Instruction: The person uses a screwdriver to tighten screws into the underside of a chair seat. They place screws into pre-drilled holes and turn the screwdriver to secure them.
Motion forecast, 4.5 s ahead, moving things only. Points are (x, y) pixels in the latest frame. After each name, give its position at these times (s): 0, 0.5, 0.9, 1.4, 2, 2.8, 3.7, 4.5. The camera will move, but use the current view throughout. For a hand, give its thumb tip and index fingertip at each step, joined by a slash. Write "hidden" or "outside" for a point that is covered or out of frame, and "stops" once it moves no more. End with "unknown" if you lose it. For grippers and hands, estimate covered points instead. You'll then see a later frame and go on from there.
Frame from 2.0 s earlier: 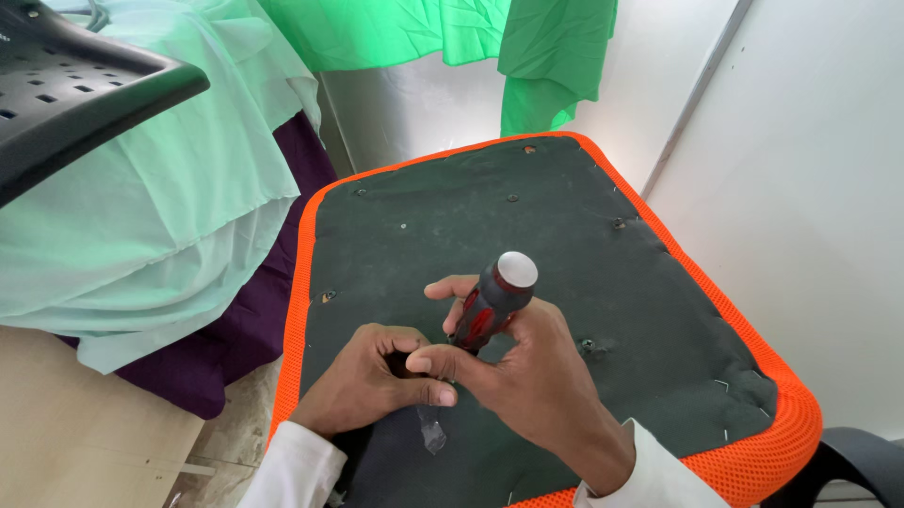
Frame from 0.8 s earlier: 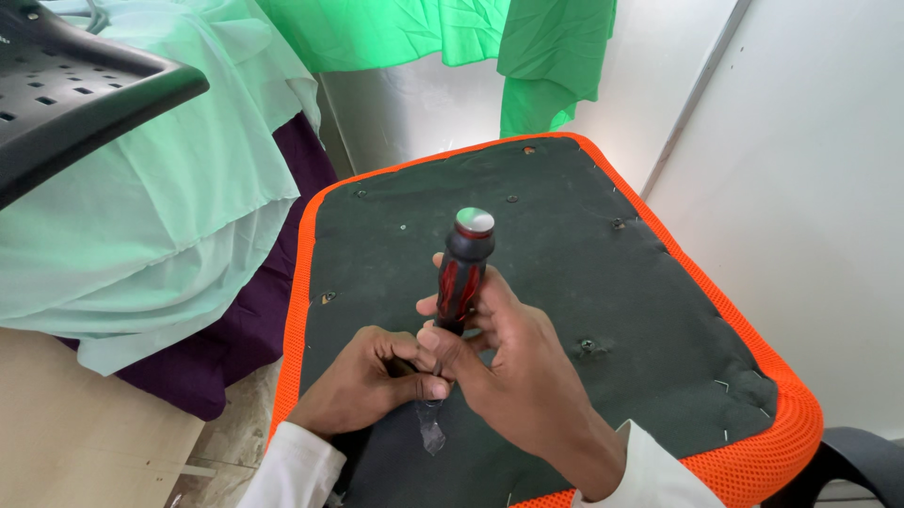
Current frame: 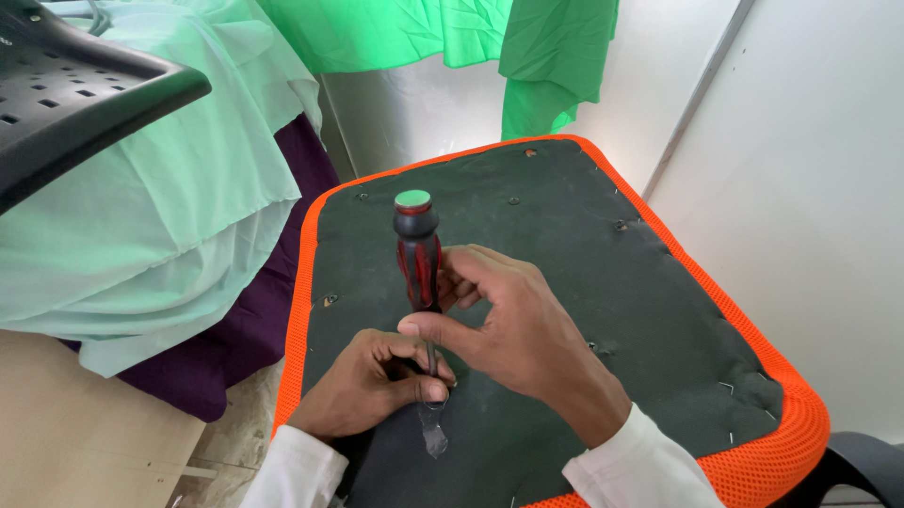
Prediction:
red and black screwdriver: (424, 296) (435, 302) (444, 298) (447, 297) (451, 295) (447, 298) (449, 310) (447, 309)
right hand: (404, 328)/(426, 288) (412, 319)/(430, 255) (422, 306)/(458, 216) (449, 307)/(485, 193) (420, 302)/(483, 195) (426, 310)/(489, 196) (425, 318)/(444, 250) (418, 333)/(430, 271)

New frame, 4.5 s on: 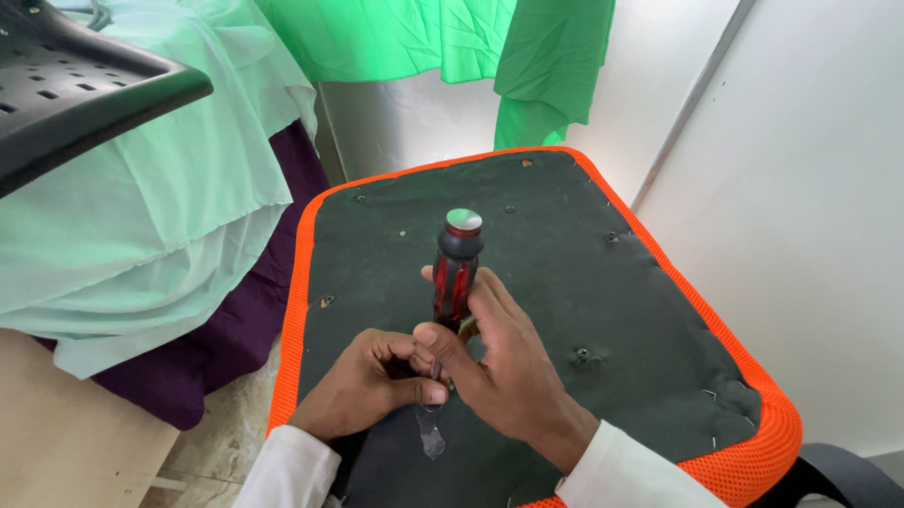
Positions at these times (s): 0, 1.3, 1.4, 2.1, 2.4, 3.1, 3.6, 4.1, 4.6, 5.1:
red and black screwdriver: (448, 310) (446, 310) (444, 313) (456, 306) (438, 304) (440, 314) (431, 324) (434, 321) (439, 318) (446, 316)
left hand: (444, 396)/(450, 379) (444, 394)/(452, 386) (445, 394)/(445, 388) (461, 408)/(450, 376) (451, 388)/(445, 368) (443, 407)/(409, 386) (444, 401)/(430, 375) (443, 391)/(443, 362) (440, 391)/(426, 382) (432, 392)/(414, 385)
right hand: (419, 332)/(431, 274) (435, 332)/(443, 274) (416, 337)/(434, 292) (432, 324)/(439, 284) (422, 340)/(429, 320) (414, 343)/(430, 326) (409, 351)/(436, 341) (409, 346)/(432, 328) (412, 344)/(439, 333) (420, 339)/(441, 327)

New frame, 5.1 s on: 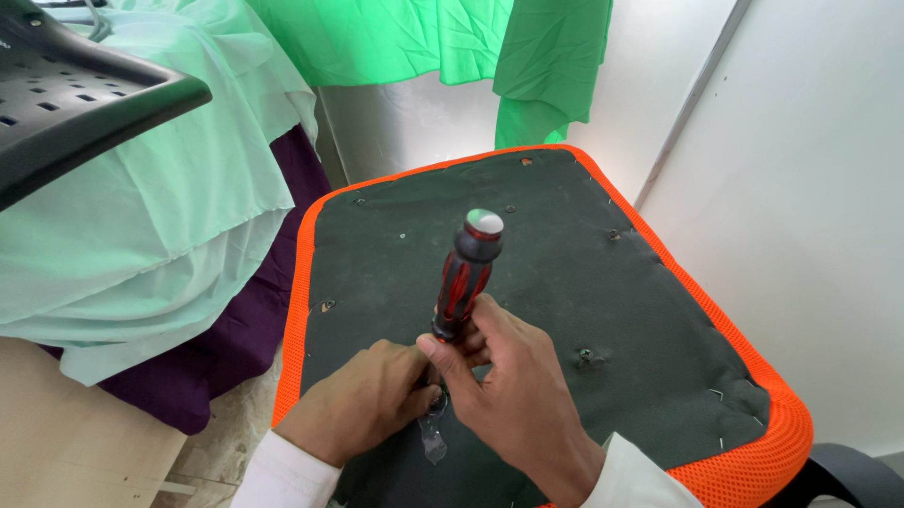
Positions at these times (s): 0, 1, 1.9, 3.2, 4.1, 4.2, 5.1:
red and black screwdriver: (449, 317) (446, 323) (448, 322) (451, 324) (542, 294) (553, 286) (689, 263)
left hand: (435, 394)/(418, 387) (433, 390)/(418, 388) (445, 398)/(440, 379) (448, 395)/(435, 385) (440, 341)/(439, 296) (455, 342)/(456, 315) (451, 395)/(447, 383)
right hand: (423, 340)/(444, 328) (422, 350)/(441, 339) (422, 351)/(444, 342) (427, 349)/(443, 333) (494, 296)/(505, 281) (507, 292)/(514, 283) (653, 272)/(646, 280)

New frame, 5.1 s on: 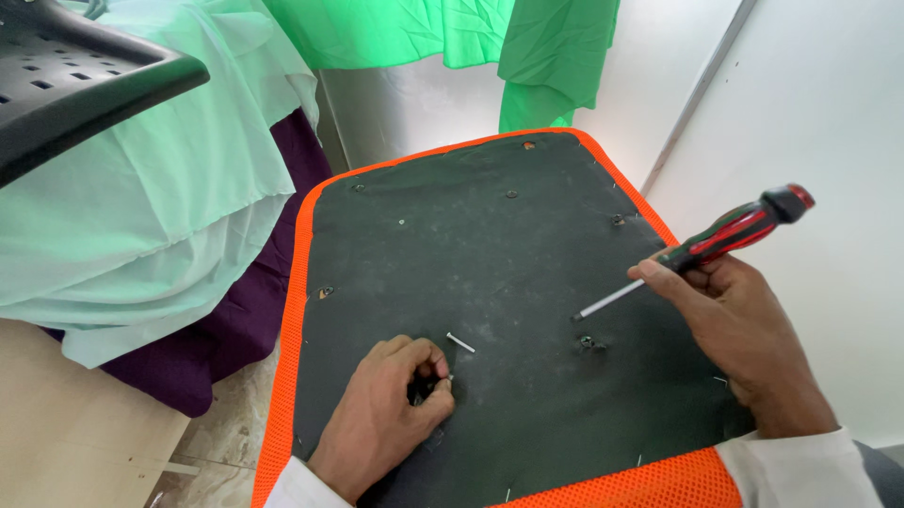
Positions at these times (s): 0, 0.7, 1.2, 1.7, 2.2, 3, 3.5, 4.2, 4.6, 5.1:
red and black screwdriver: (689, 254) (690, 266) (682, 258) (670, 270) (620, 283) (640, 273) (631, 269) (610, 266) (596, 266) (609, 264)
left hand: (444, 388)/(440, 375) (440, 395)/(430, 377) (538, 364)/(524, 305) (573, 364)/(581, 341) (574, 363)/(585, 344) (594, 346)/(594, 341) (597, 347)/(599, 331) (602, 349)/(588, 332) (590, 341)/(597, 318) (591, 340)/(592, 327)
right hand: (652, 264)/(645, 272) (658, 273)/(650, 289) (656, 272)/(651, 262) (642, 285)/(639, 262) (606, 305)/(603, 281) (600, 282)/(624, 238) (608, 290)/(623, 245) (607, 285)/(619, 227) (593, 286)/(604, 229) (592, 278)/(606, 237)

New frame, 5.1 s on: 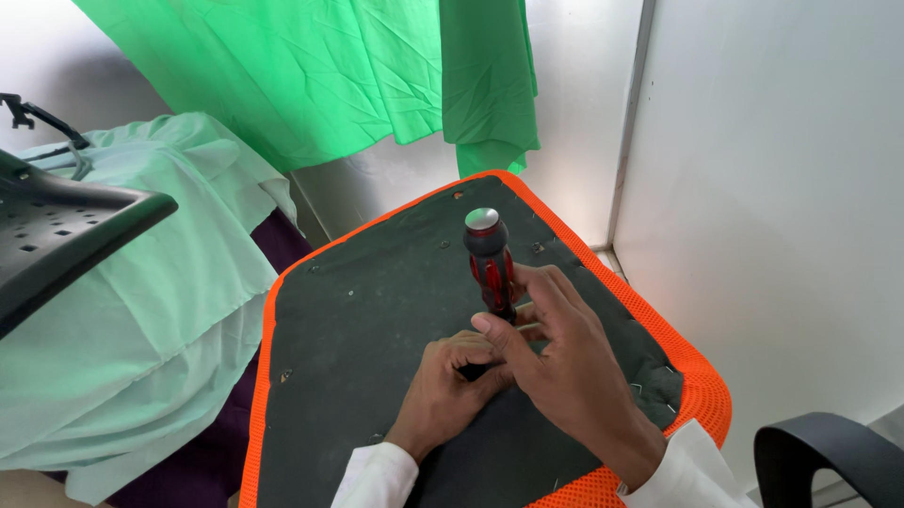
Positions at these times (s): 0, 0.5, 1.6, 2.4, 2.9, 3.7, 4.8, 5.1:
red and black screwdriver: (499, 301) (511, 296) (507, 310) (527, 297) (528, 302) (534, 294) (542, 303) (521, 301)
left hand: (517, 374)/(519, 361) (515, 372)/(513, 360) (526, 378)/(523, 364) (529, 375)/(524, 358) (530, 378)/(522, 367) (531, 383)/(527, 357) (537, 388)/(523, 367) (531, 381)/(532, 358)
right hand: (480, 318)/(495, 276) (486, 321)/(512, 257) (493, 336)/(505, 289) (523, 304)/(521, 269) (498, 329)/(525, 277) (523, 308)/(526, 269) (507, 327)/(526, 265) (515, 319)/(506, 272)

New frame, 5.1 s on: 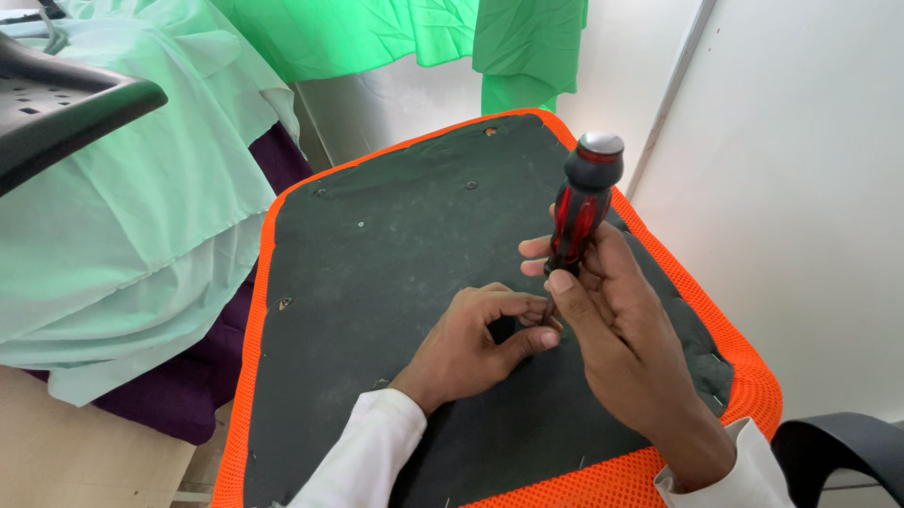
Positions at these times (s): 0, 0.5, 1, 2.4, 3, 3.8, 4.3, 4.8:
red and black screwdriver: (566, 254) (546, 258) (568, 264) (581, 270) (578, 258) (601, 267) (605, 270) (611, 271)
left hand: (559, 342)/(561, 318) (552, 347)/(533, 343) (555, 342)/(551, 327) (556, 353)/(528, 339) (557, 344)/(551, 317) (560, 350)/(556, 305) (557, 340)/(553, 318) (552, 352)/(550, 327)
right hand: (559, 273)/(552, 219) (538, 281)/(533, 238) (534, 283)/(553, 234) (538, 286)/(557, 234) (552, 275)/(571, 235) (552, 278)/(574, 225) (557, 274)/(590, 214) (565, 272)/(593, 215)

